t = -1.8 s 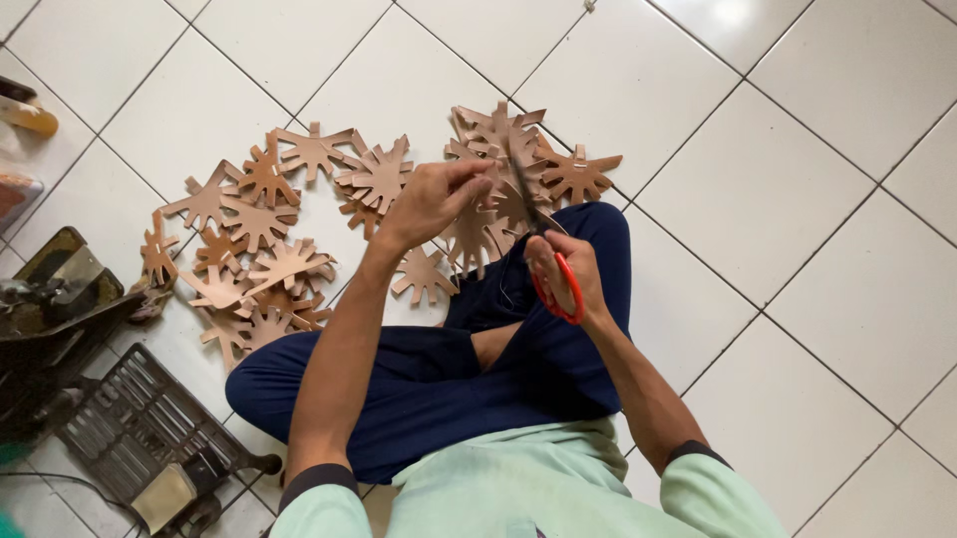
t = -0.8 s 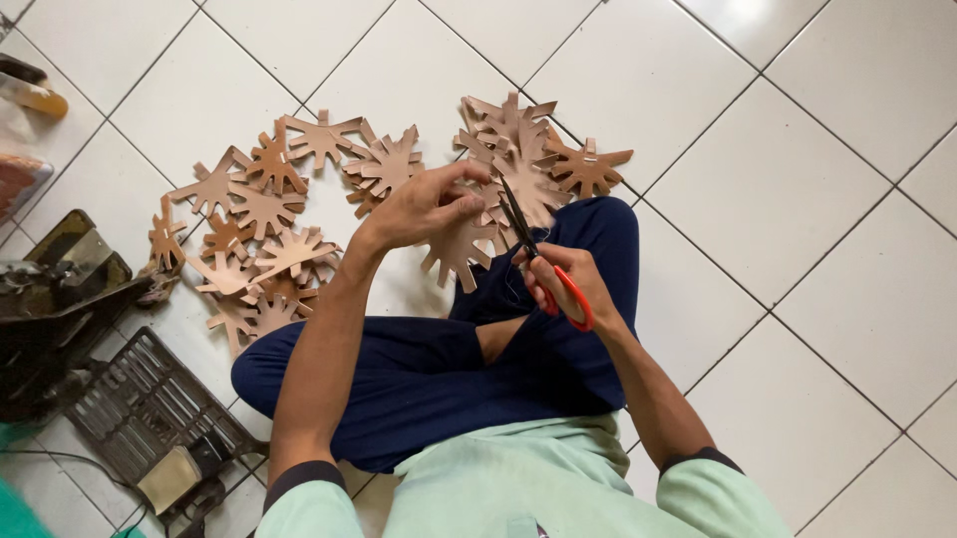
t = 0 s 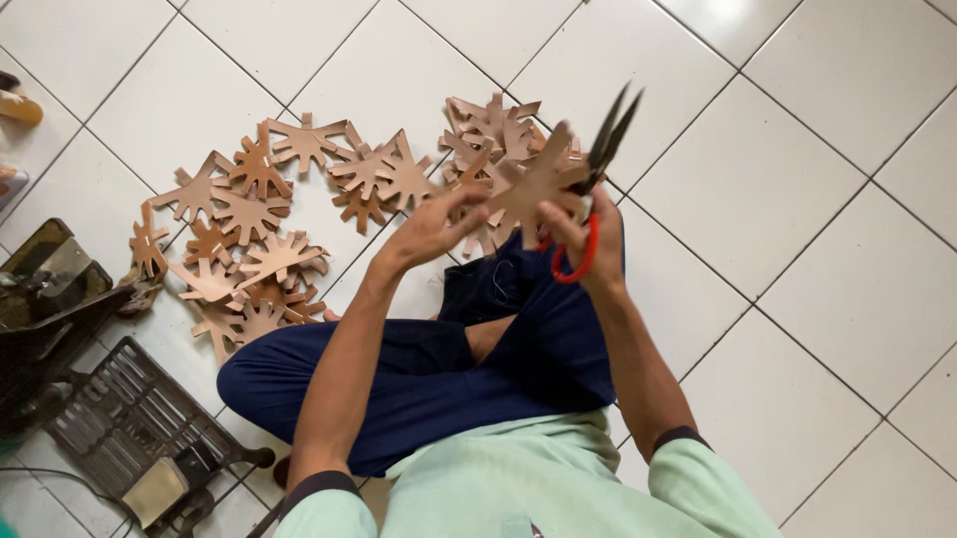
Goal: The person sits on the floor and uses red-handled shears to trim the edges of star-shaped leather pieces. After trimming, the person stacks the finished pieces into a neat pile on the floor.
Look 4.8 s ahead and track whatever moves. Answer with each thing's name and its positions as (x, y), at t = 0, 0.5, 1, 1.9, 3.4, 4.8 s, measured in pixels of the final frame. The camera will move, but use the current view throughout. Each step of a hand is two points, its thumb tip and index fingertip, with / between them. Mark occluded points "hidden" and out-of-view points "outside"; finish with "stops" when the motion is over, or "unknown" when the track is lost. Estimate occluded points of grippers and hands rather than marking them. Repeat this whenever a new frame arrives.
red-handled shears: (591, 187) (524, 262) (548, 232) (514, 272) (559, 218) (550, 215)
left hand: (485, 219)/(489, 204) (464, 178)/(473, 164) (487, 176)/(491, 167) (464, 185)/(468, 175) (491, 197)/(491, 173) (497, 191)/(500, 173)
right hand: (544, 209)/(556, 189) (530, 257)/(512, 273) (517, 258)/(525, 239) (522, 270)/(500, 283) (515, 237)/(528, 221) (513, 237)/(522, 215)

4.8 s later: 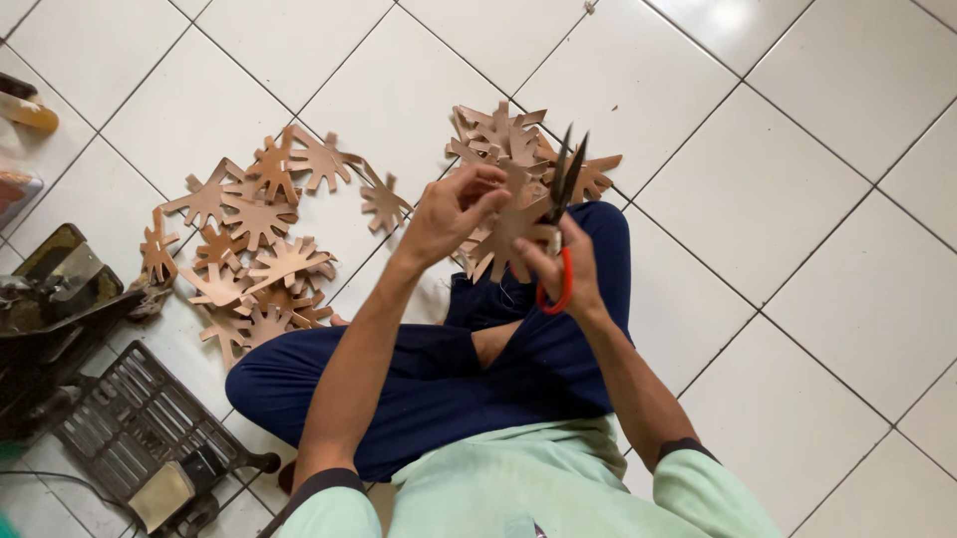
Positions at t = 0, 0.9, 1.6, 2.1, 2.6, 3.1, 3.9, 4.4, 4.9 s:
red-handled shears: (556, 221) (600, 222) (538, 244) (620, 176) (512, 272) (532, 261) (596, 211) (516, 258) (559, 218)
tan star-shaped leather piece: (323, 158) (323, 158) (323, 158) (389, 211) (444, 255) (463, 250) hidden hidden hidden
tan star-shaped leather piece: hidden (464, 225) (473, 239) (572, 168) (523, 195) (523, 195) hidden hidden hidden
orange-brown star-shaped leather piece: (272, 167) (272, 167) (272, 167) (272, 167) (272, 167) (272, 167) (458, 257) (450, 252) (515, 214)
left hand: (504, 198)/(506, 180) (468, 207)/(473, 201) (476, 201)/(482, 195) (486, 238)/(495, 217) (463, 217)/(469, 195) (485, 210)/(491, 185) (468, 225)/(477, 210) (465, 214)/(475, 191) (490, 200)/(499, 167)
right hand: (520, 243)/(528, 221) (589, 225)/(582, 215) (523, 252)/(516, 250) (580, 184)/(590, 169) (511, 273)/(499, 281) (523, 265)/(516, 276) (578, 205)/(584, 196) (519, 256)/(503, 274) (518, 235)/(524, 216)

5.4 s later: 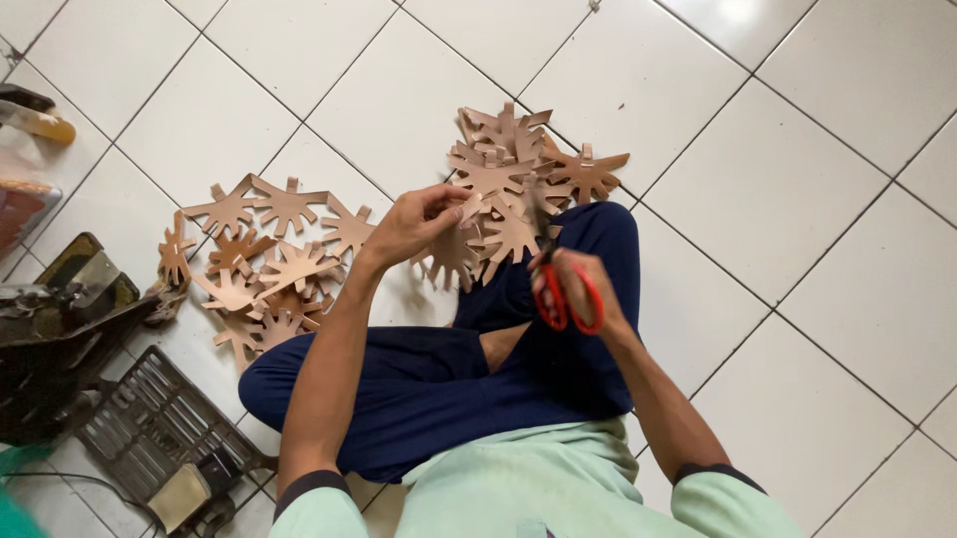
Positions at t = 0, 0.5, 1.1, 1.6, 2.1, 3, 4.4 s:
red-handled shears: (547, 254) (512, 270) (578, 208) (618, 200) (554, 266) (512, 272) (532, 269)
tan star-shaped leather piece: (452, 251) (441, 248) (528, 204) hidden hidden hidden hidden
tan star-shaped leather piece: hidden hidden hidden (573, 182) (498, 248) (442, 287) (454, 301)
left hand: (460, 212)/(470, 196) (453, 215)/(460, 182) (488, 216)/(478, 172) (502, 237)/(504, 239) (460, 261)/(470, 253) (413, 272)/(413, 263) (426, 283)/(423, 257)
right hand: (561, 251)/(535, 268) (521, 264)/(497, 280) (535, 222)/(544, 205) (574, 212)/(580, 200) (507, 271)/(525, 255) (509, 298)/(511, 255) (499, 271)/(509, 240)

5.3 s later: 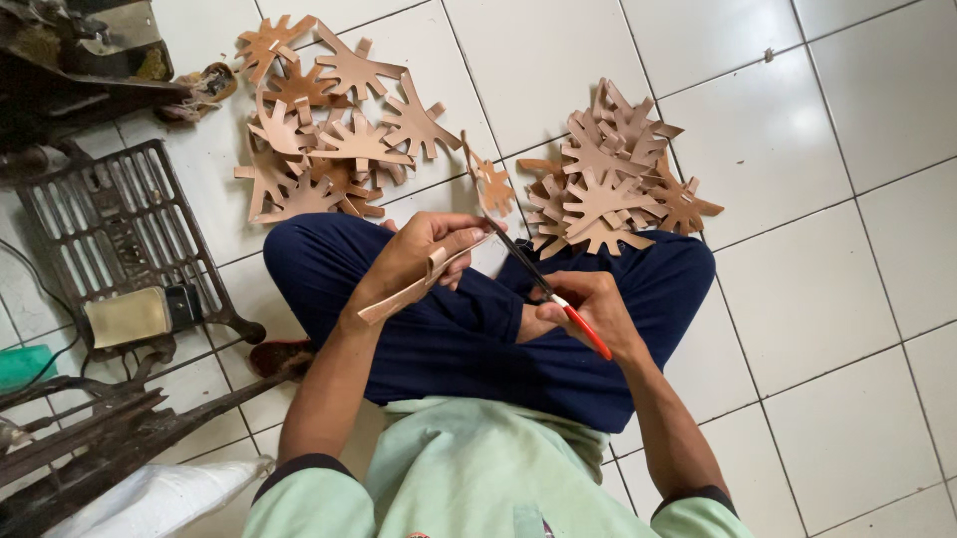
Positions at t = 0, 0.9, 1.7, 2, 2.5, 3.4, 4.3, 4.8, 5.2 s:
red-handled shears: (550, 291) (683, 246) (601, 221) (686, 237) (564, 294) (698, 252) (578, 263) (703, 226) (563, 271)
tan star-shaped leather piece: (426, 276) (638, 211) hidden hidden hidden hidden hidden hidden hidden
orange-brown star-shaped leather piece: (492, 185) (492, 185) (563, 176) (561, 141) (610, 151) hidden hidden hidden hidden
tan star-shaped leather piece: hidden hidden hidden hidden hidden (653, 242) (639, 202) hidden hidden
tan star-shaped leather piece: hidden hidden hidden hidden hidden hidden (513, 221) (649, 201) (637, 201)
left hand: (482, 233)/(499, 235) (433, 175)/(411, 134) (530, 210)/(521, 203) (546, 204)/(541, 201) (565, 184)/(560, 192) (533, 261)/(545, 239) (554, 197)/(576, 167) (557, 222)/(556, 209) (549, 199)/(555, 174)
right hand: (537, 316)/(540, 296) (674, 234)/(664, 233) (562, 220)/(584, 213) (650, 227)/(666, 231) (547, 301)/(554, 285) (640, 248)/(660, 234) (575, 264)/(556, 260) (654, 218)/(671, 208) (560, 277)/(543, 279)

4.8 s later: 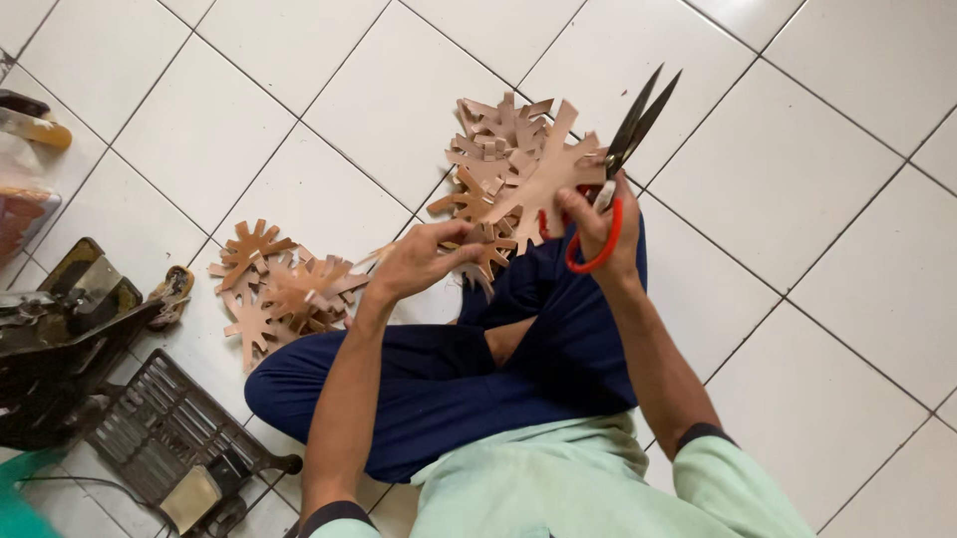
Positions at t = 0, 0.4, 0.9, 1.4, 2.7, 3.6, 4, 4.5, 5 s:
red-handled shears: (610, 172) (522, 277) (533, 251) (615, 184) (606, 188) (539, 260) (604, 194) (527, 293) (529, 280)
tan star-shaped leather piece: hidden (442, 261) (460, 262) (556, 168) hidden hidden hidden hidden hidden
tan star-shaped leather piece: hidden hidden hidden (470, 278) (544, 185) (544, 200) hidden hidden hidden
tan star-shaped leather piece: hidden hidden hidden hidden hidden (462, 259) (546, 203) stops
left hand: (483, 242)/(483, 229) (462, 229)/(462, 203) (476, 224)/(477, 206) (478, 248)/(485, 226) (483, 260)/(482, 239) (468, 227)/(470, 195) (480, 251)/(478, 231) (464, 233)/(464, 201) (474, 241)/(480, 213)
right hand: (562, 192)/(575, 173) (520, 285)/(511, 293) (522, 266)/(518, 269) (585, 187)/(584, 180) (559, 205)/(571, 188) (536, 269)/(529, 280) (558, 214)/(570, 197) (536, 291)/(519, 307) (526, 283)/(516, 296)

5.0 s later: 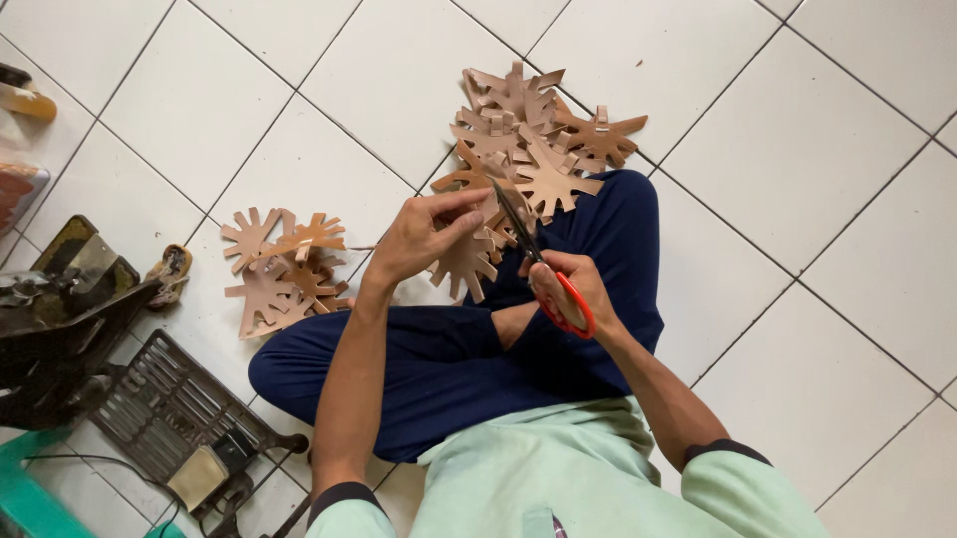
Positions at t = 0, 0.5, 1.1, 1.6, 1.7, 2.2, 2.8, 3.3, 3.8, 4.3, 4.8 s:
red-handled shears: (537, 260) (539, 259) (614, 187) (534, 267) (530, 262) (557, 237) (583, 224) (541, 260) (616, 172) (529, 274) (550, 245)
tan star-shaped leather piece: (464, 257) (478, 265) (548, 198) (552, 176) (552, 176) (552, 176) hidden hidden hidden hidden hidden
tan star-shaped leather piece: hidden hidden hidden (460, 249) (454, 254) (498, 242) (552, 185) (552, 185) hidden hidden hidden
tan star-shaped leather piece: hidden hidden hidden hidden hidden hidden (456, 259) (452, 266) (553, 186) stops
tan star-shaped leather piece: hidden hidden hidden hidden hidden hidden hidden hidden hidden (447, 255) (489, 244)
left hand: (481, 219)/(487, 191) (491, 218)/(495, 188) (500, 253)/(496, 217) (481, 212)/(479, 180) (482, 222)/(481, 186) (515, 207)/(511, 194) (483, 203)/(488, 203) (486, 216)/(496, 212) (485, 228)/(490, 224) (473, 205)/(479, 191) (502, 193)/(506, 186)
right hand: (534, 263)/(523, 276) (521, 274)/(523, 265) (562, 211)/(578, 194) (536, 272)/(520, 282) (528, 269)/(512, 272) (525, 274)/(531, 239) (568, 230)/(561, 223) (536, 267)/(529, 279) (566, 189)/(585, 171) (529, 279)/(521, 291) (519, 268)/(527, 240)

